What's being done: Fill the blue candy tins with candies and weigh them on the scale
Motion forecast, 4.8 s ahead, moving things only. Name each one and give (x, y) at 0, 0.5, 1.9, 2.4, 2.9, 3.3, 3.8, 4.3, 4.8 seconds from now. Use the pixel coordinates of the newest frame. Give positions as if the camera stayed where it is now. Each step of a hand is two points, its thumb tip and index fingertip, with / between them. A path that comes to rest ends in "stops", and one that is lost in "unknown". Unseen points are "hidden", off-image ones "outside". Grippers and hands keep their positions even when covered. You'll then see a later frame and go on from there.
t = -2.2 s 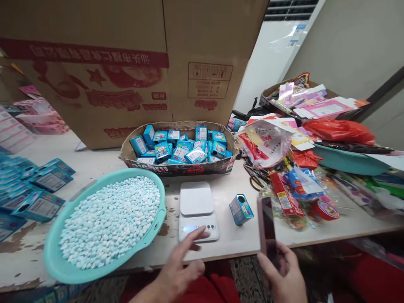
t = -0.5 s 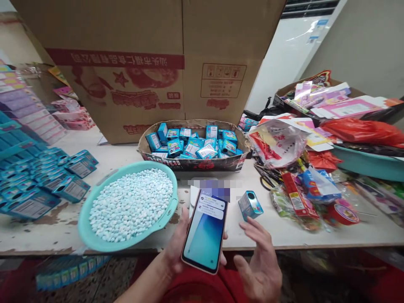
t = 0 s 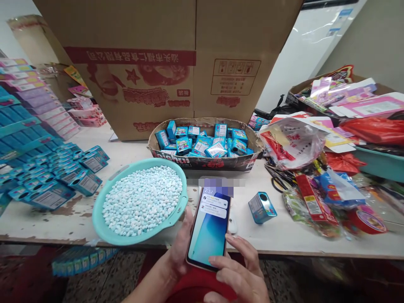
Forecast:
smartphone in pink case: (210, 226) (212, 233) (220, 242) (221, 241) (225, 246) (221, 241) (219, 240) stops
left hand: (190, 206)/(229, 223) (190, 211)/(231, 230) (196, 223)/(230, 224) (198, 222)/(231, 224) (204, 225)/(233, 223) (199, 223)/(232, 229) (197, 221)/(230, 227) stops
right hand: (205, 294)/(219, 278) (224, 271)/(241, 241) (238, 254)/(254, 231) (235, 253)/(245, 229) (220, 256)/(233, 229) (249, 235)/(253, 230) (231, 247)/(243, 235) (223, 268)/(236, 257) (215, 276)/(228, 252)

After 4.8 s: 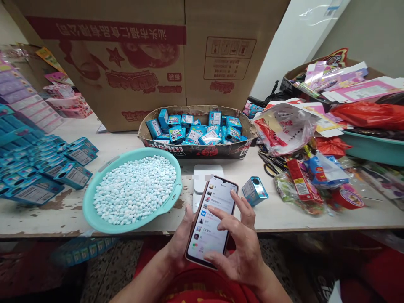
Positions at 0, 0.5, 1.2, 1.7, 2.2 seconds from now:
smartphone in pink case: (212, 221) (202, 211) (202, 211) (203, 212) (203, 217)
left hand: (191, 202)/(224, 205) (179, 193)/(220, 200) (181, 195)/(220, 203) (183, 197)/(219, 206) (186, 200)/(220, 213)
right hand: (208, 253)/(221, 232) (217, 251)/(226, 239) (204, 259)/(206, 268) (206, 252)/(208, 263) (209, 254)/(211, 268)

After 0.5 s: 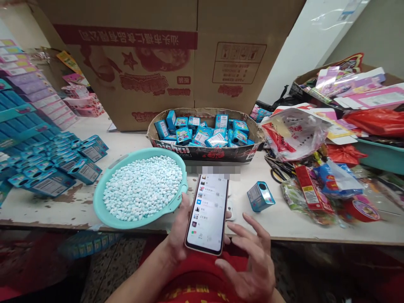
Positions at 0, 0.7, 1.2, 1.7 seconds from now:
left hand: (186, 193)/(226, 202) (187, 195)/(226, 206) (190, 197)/(225, 209) (192, 200)/(226, 215)
right hand: (222, 252)/(232, 242) (209, 260)/(211, 269) (211, 253)/(212, 264) (214, 256)/(216, 270)

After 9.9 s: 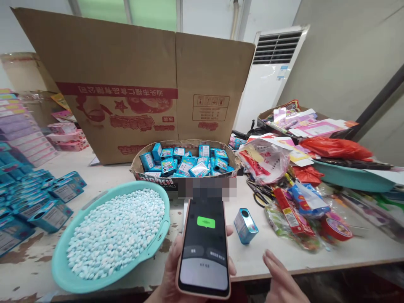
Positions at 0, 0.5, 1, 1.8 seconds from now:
smartphone in pink case: (205, 240) (225, 268) (247, 257) (288, 259)
left hand: (182, 231)/(228, 231) (196, 250)/(247, 249) (223, 245)/(274, 254) (273, 270)/(311, 268)

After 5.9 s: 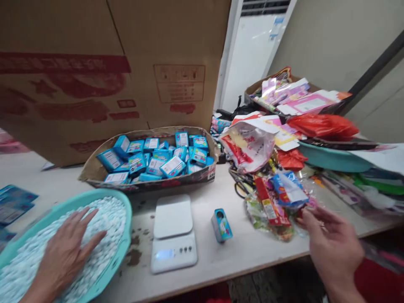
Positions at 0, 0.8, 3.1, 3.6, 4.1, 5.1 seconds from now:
teal basket of candies: (63, 251) (63, 251) hidden (78, 268) (82, 272) (82, 272)
blue candy tin: (221, 226) (221, 226) (223, 228) (223, 228) (224, 229) (124, 242)
left hand: (100, 232)/(98, 212) (155, 254)/(150, 228) unknown
right hand: (305, 211)/(316, 206) (220, 254)/(239, 248) (216, 231)/(228, 231) (215, 231)/(227, 229) (214, 230)/(229, 229) (119, 251)/(127, 230)

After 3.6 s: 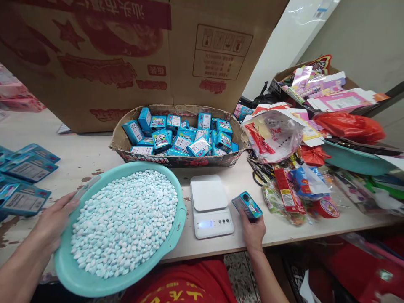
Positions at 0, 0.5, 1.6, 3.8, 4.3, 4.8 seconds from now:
teal basket of candies: (122, 226) (133, 228) stops
blue candy tin: (247, 207) (249, 208) (186, 207) (178, 203) (177, 201) (215, 191)
left hand: (83, 202)/(82, 192) (86, 196)/(81, 188) (124, 187)/(123, 190) (145, 196)/(142, 194) (128, 210)/(130, 205) (119, 241)/(107, 227)
right hand: (242, 208)/(249, 209) (241, 208)/(251, 209) (182, 214)/(186, 198) (165, 214)/(173, 193) (177, 206)/(183, 188) (215, 195)/(219, 181)

